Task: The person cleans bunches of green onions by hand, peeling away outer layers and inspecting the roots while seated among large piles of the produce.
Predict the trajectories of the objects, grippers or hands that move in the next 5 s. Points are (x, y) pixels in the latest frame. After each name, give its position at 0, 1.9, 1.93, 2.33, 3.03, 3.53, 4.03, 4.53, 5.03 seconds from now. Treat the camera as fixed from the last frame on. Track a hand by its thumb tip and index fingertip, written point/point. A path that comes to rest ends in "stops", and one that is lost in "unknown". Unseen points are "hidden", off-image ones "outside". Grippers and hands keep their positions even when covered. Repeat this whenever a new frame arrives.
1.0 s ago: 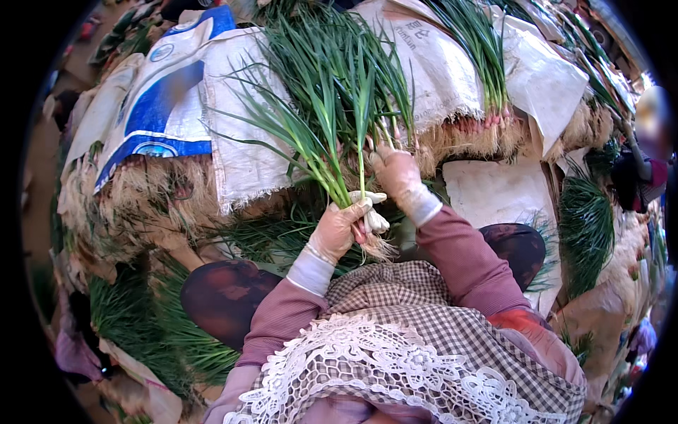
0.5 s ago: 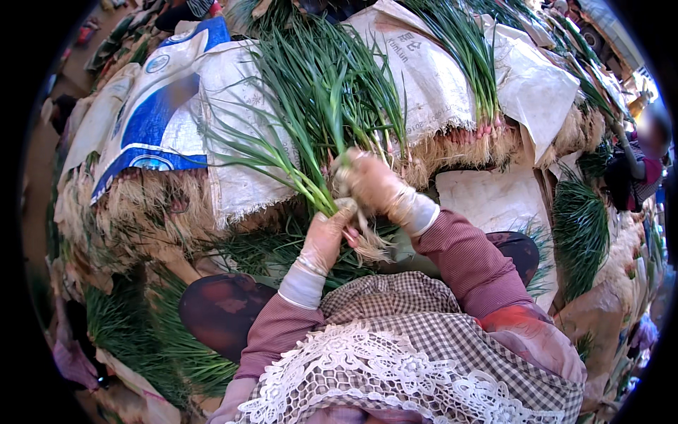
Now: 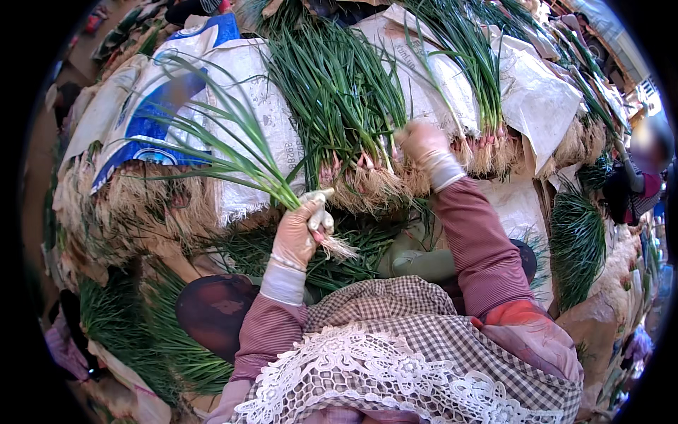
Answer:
bunch of green onions: (265, 175) (235, 178) (236, 179) (254, 180) (272, 196) (270, 192) (273, 194) (267, 201) (258, 196)
small clump of green onions: hidden (371, 87) (370, 90) (365, 110) hidden hidden hidden hidden hidden
left hand: (318, 197)/(329, 192) (287, 197)/(299, 190) (287, 198)/(299, 190) (301, 204)/(316, 202) (312, 224)/(328, 228) (310, 214)/(333, 214) (324, 217)/(332, 222) (303, 218)/(309, 236) (279, 213)/(296, 223)
right hand: (403, 132)/(414, 137) (370, 111)/(377, 98) (368, 113)/(375, 98) (366, 161)/(364, 140) (295, 197)/(292, 202) (357, 166)/(369, 161) (327, 190)/(338, 192) (318, 191)/(309, 203) (348, 279)/(346, 274)

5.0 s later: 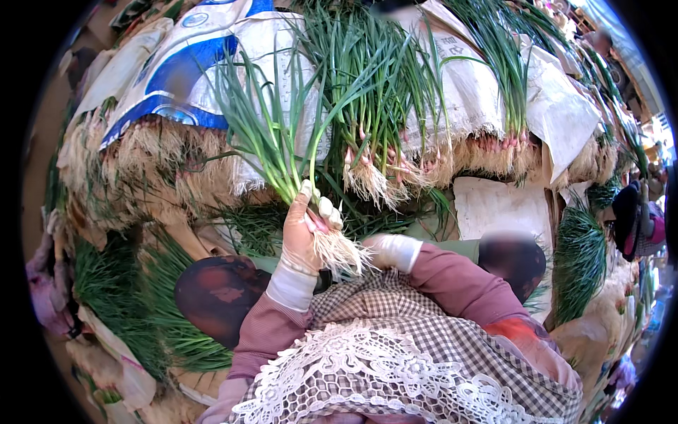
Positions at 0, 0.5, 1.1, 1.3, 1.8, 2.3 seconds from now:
bunch of green onions: (282, 164) (244, 165) (286, 168) (297, 170) (291, 172) (295, 167)
left hand: (303, 185)/(319, 197) (281, 185)/(304, 157) (331, 189)/(345, 190) (341, 201)/(349, 208) (326, 191)/(338, 206) (321, 193)/(335, 208)
right hand: (358, 264)/(356, 259) (391, 133)/(381, 130) (359, 219)/(358, 215) (345, 182)/(362, 183) (353, 226)/(357, 233) (330, 199)/(329, 202)

